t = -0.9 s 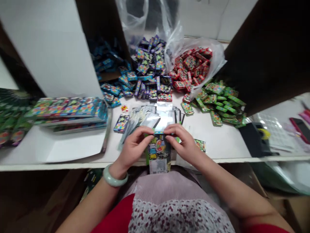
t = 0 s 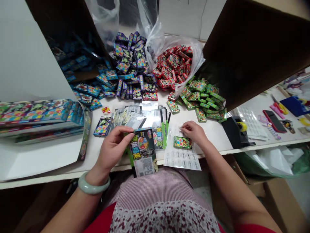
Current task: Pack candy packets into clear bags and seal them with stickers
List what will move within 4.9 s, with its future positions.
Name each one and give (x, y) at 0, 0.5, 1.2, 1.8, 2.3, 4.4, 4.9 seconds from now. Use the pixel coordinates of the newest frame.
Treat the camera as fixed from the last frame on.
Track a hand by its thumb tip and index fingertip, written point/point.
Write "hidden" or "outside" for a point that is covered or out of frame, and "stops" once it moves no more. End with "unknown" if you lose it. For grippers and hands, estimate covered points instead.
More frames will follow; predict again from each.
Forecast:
candy-filled printed bag: (144, 152) (144, 155) (142, 154) outside (33, 111) stops
empty clear bag with green and black print: (129, 122) (129, 122) (129, 122) (129, 122) (124, 135) (140, 119) (147, 137)
left hand: (132, 134)/(132, 133) (138, 136)/(137, 134) (140, 135)/(137, 134) outside (103, 136)/(96, 121) unknown
right hand: (182, 128)/(183, 129) (157, 129)/(161, 131) (142, 132)/(148, 131) (140, 128)/(143, 128) (140, 124)/(138, 120) (145, 156)/(152, 142) (154, 150)/(157, 118)

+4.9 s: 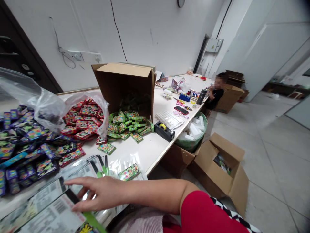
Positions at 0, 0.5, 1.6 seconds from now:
empty clear bag with green and black print: (56, 217) outside outside
right hand: (67, 225)/(61, 187) (57, 216)/(64, 215) (48, 227)/(43, 231)

